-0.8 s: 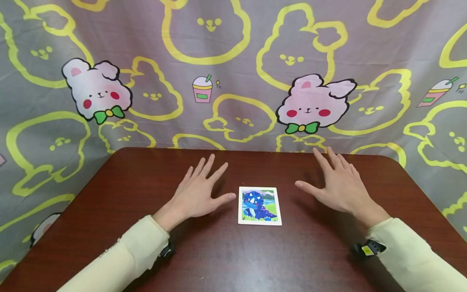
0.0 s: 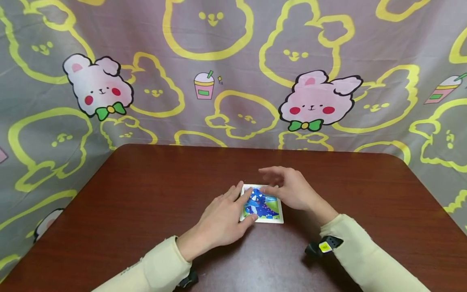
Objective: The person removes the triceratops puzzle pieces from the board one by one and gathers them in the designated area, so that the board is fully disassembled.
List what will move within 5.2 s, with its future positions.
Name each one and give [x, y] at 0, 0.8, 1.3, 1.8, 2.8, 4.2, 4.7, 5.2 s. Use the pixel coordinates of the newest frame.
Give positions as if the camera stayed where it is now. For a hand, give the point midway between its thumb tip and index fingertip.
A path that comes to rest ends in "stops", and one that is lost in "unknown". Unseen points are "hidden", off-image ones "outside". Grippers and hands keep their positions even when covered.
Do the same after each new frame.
left hand: [254, 203] [253, 212] stops
right hand: [260, 182] [252, 191] stops

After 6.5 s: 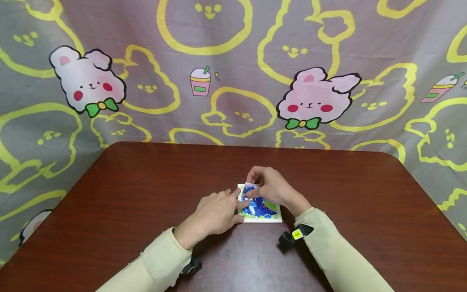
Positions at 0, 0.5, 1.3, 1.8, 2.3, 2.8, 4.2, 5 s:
blue and pink corner puzzle piece: [249, 189] [249, 188] [247, 187] [255, 178] [272, 174] [290, 171] [304, 177] [298, 179]
right hand: [247, 191] [247, 189] [246, 187] [254, 178] [271, 174] [290, 171] [306, 177] [300, 179]

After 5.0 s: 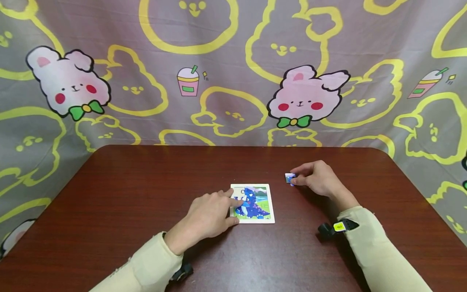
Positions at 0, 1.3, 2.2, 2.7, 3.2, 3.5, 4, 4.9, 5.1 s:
right hand: [292, 178] [271, 173] [250, 189] stops

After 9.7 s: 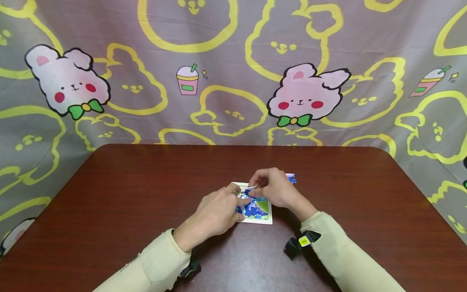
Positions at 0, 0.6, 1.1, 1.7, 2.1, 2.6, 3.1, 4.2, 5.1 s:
blue and pink edge puzzle piece with side tab: [250, 191] [250, 189] [251, 182] [265, 174] [282, 174] [299, 173] [307, 177] stops
right hand: [250, 192] [249, 188] [251, 183] [266, 174] [282, 175] [301, 175] [309, 177] [299, 173] [261, 192]

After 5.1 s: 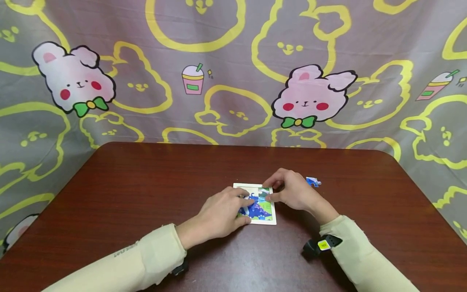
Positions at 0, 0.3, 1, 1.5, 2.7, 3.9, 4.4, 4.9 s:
green and white mountain corner puzzle piece: [264, 192] [264, 192] [264, 192] [265, 192] [264, 190] [269, 187] [277, 178] [300, 172]
right hand: [264, 194] [265, 194] [263, 195] [263, 195] [260, 194] [265, 189] [275, 180] [297, 174]

